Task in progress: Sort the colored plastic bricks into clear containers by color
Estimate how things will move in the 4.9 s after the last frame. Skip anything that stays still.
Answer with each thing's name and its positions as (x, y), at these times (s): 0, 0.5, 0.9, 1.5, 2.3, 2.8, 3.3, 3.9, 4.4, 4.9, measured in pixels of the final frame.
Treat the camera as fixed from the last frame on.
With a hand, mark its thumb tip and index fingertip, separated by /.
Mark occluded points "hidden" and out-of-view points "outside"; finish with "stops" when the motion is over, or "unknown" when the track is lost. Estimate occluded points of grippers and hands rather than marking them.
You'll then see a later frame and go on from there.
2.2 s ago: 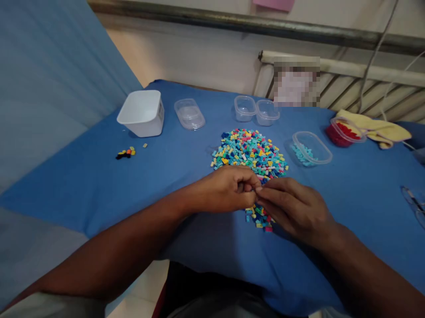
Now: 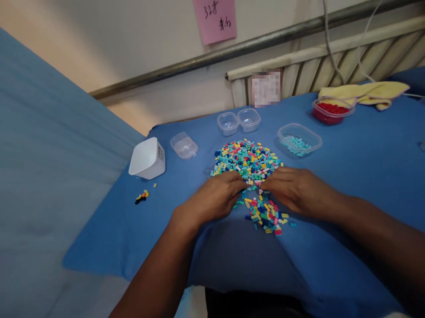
light blue brick: hidden hidden hidden (238, 155) (289, 130) hidden hidden hidden hidden hidden
light blue brick: hidden hidden hidden hidden hidden hidden (268, 175) (271, 173) (300, 137) hidden
left hand: (241, 193)/(249, 190) (243, 193)/(245, 196) (240, 192)/(242, 196) (245, 154)/(236, 151) (285, 133)/(286, 131) (243, 197)/(244, 202) (265, 180)/(260, 185) (273, 168)/(268, 178) (227, 163)/(225, 170) (207, 190)/(213, 192)
right hand: (270, 191)/(261, 193) (271, 191)/(261, 192) (271, 191)/(262, 193) (267, 194)/(256, 196) (272, 179)/(266, 179) (271, 194)/(269, 197) (286, 175)/(281, 175) (273, 177)/(273, 176) (300, 142)/(297, 137) (273, 191)/(264, 189)

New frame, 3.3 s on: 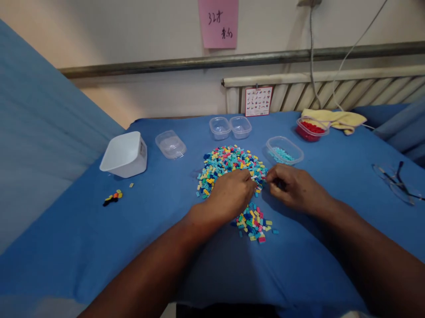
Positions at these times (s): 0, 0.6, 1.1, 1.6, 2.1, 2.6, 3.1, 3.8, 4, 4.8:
light blue brick: (256, 184) (260, 181) (287, 151) hidden hidden hidden hidden hidden hidden hidden
left hand: (252, 188)/(248, 193) (263, 177)/(257, 186) (218, 168)/(215, 175) (193, 196)/(199, 197) (202, 198)/(207, 200) (209, 198)/(212, 204) (210, 189)/(208, 197) (207, 185)/(210, 192) (209, 187)/(210, 193) (213, 191)/(213, 196)
right hand: (272, 184)/(268, 184) (262, 186)/(261, 185) (287, 155)/(285, 150) (260, 199)/(252, 197) (262, 201)/(254, 198) (262, 200)/(254, 198) (259, 200)/(252, 199) (253, 199)/(249, 199) (256, 199)/(250, 199) (259, 196)/(254, 198)

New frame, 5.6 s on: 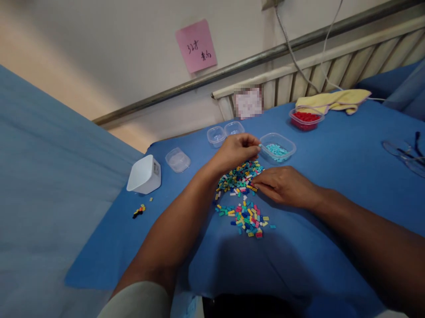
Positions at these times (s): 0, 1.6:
small heap of mixed-color bricks: (249, 219) (233, 218)
left hand: (262, 150)/(260, 149) (232, 237)/(234, 206)
right hand: (256, 186)/(252, 188) (256, 194)/(252, 197)

